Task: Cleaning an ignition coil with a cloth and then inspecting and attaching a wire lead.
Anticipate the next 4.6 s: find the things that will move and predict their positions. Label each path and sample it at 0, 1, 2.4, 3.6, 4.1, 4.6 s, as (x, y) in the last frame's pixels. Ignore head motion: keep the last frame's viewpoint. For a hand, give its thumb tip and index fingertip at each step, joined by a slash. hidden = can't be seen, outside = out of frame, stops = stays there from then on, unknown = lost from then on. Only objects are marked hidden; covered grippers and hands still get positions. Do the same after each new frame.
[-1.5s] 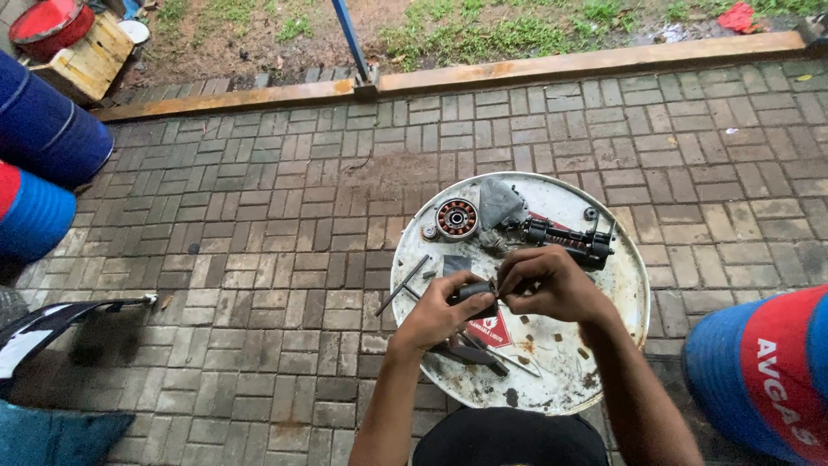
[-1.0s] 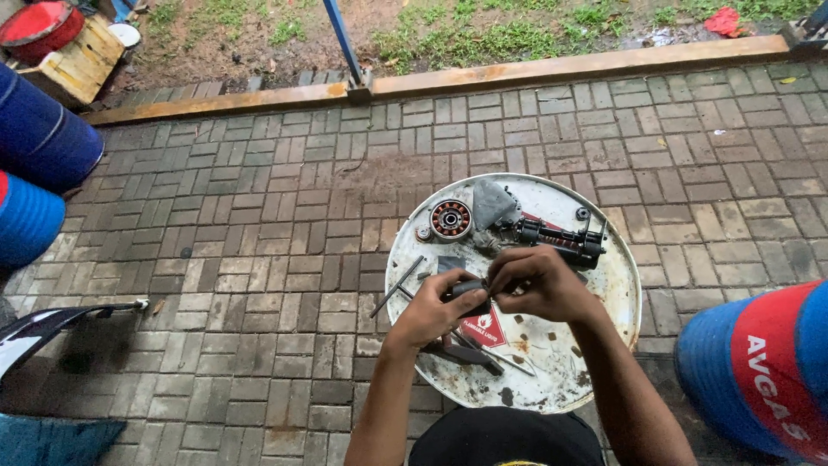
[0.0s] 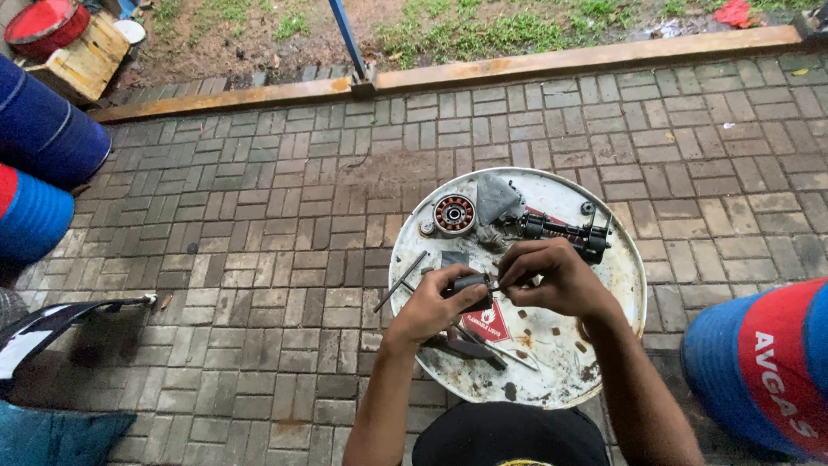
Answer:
black ignition coil with blue and red lead: (470, 289) (468, 297) (480, 323) (563, 337) (537, 340) (507, 335)
dirty beige cloth: (497, 243) (497, 243) (497, 243) (497, 243) (497, 243) (538, 276)
left hand: (481, 284)/(485, 282) (478, 289)/(482, 289) (505, 325)/(489, 297) (552, 322)/(564, 341) (525, 326)/(543, 345) (502, 327)/(514, 333)
right hand: (501, 291)/(501, 290) (504, 296)/(505, 291) (502, 310)/(509, 317) (589, 310)/(595, 315) (562, 302)/(562, 306) (521, 281)/(520, 277)

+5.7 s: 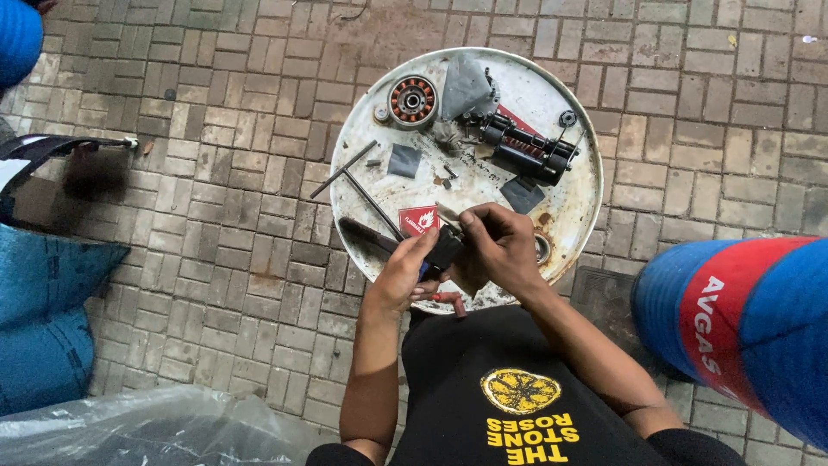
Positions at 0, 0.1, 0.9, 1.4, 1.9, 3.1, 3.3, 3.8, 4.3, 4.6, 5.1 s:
black ignition coil with blue and red lead: (442, 249) (446, 248) (450, 255) (451, 264) (467, 284) (470, 303) (467, 308) (462, 294) (462, 300) (428, 279) (424, 268)
dirty beige cloth: (467, 259) (472, 257) (475, 237) (482, 229) (491, 230) (511, 235) (491, 213) (470, 195) (470, 195) (470, 195) (460, 190)
left hand: (434, 226)/(449, 256) (437, 220)/(454, 257) (433, 209)/(445, 291) (434, 226)/(458, 287) (458, 238)/(474, 310) (449, 304)/(493, 294) (444, 314)/(488, 291) (469, 326)/(461, 268) (465, 335)/(450, 279) (444, 306)/(415, 265) (445, 285)/(407, 251)
right hand: (463, 212)/(458, 220) (469, 203)/(464, 216) (481, 201)/(471, 202) (476, 226)/(470, 215) (509, 188)/(493, 203) (513, 213)/(517, 204) (498, 222)/(505, 192) (472, 332)/(462, 317) (485, 326)/(490, 312) (481, 202)/(488, 182) (458, 215)/(471, 212)

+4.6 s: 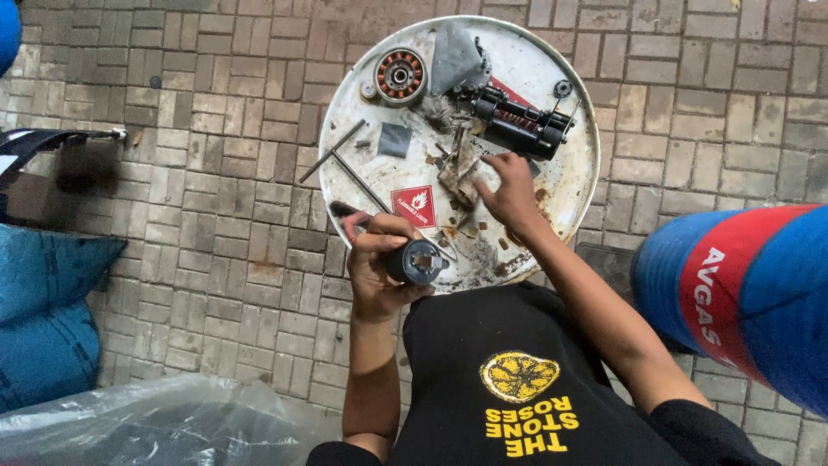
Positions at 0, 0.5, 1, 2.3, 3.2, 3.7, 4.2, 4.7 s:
black ignition coil with blue and red lead: (417, 261) (412, 250) (415, 244) (411, 251) (429, 244) (428, 261) (444, 276) (446, 276)
dirty beige cloth: (457, 175) (450, 168) (445, 152) (481, 220) (483, 213) (491, 199) (477, 209) (473, 203)
left hand: (435, 289)/(403, 248) (435, 267)/(394, 233) (441, 248)/(424, 223) (442, 246)/(426, 231) (455, 228)/(441, 219) (455, 252)/(444, 239) (477, 258)/(471, 253) (488, 279)/(479, 263)
right hand: (474, 181)/(482, 159) (452, 196)/(465, 191) (471, 204)/(474, 201) (494, 246)/(480, 230) (457, 260)/(459, 262) (498, 211)/(497, 208) (473, 286)/(448, 268) (477, 279)/(448, 267)

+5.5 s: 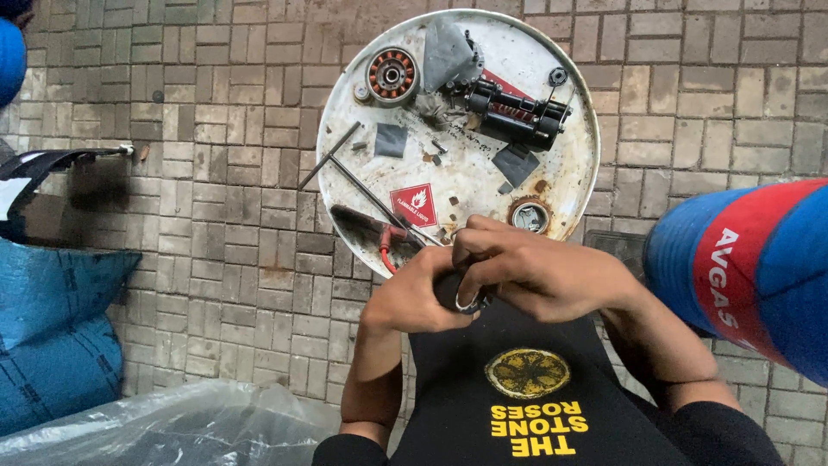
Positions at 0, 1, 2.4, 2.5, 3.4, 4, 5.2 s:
black ignition coil with blue and red lead: (454, 291) (391, 253) (437, 246) (440, 250) (439, 260) (435, 263) (439, 227)
dirty beige cloth: (476, 300) (503, 233) (517, 253) (494, 261) (481, 276) (465, 249) (472, 227)
left hand: (474, 313)/(475, 292) (373, 285)/(407, 248) (399, 232)/(425, 228) (399, 245)/(429, 232) (408, 283)/(421, 251) (408, 264)/(420, 247) (412, 202)/(451, 200)
right hand: (496, 289)/(467, 310) (531, 203)/(525, 202) (502, 229)/(502, 209) (507, 231)/(517, 212) (500, 252)/(519, 252) (455, 274)/(454, 272) (486, 217)/(476, 204)

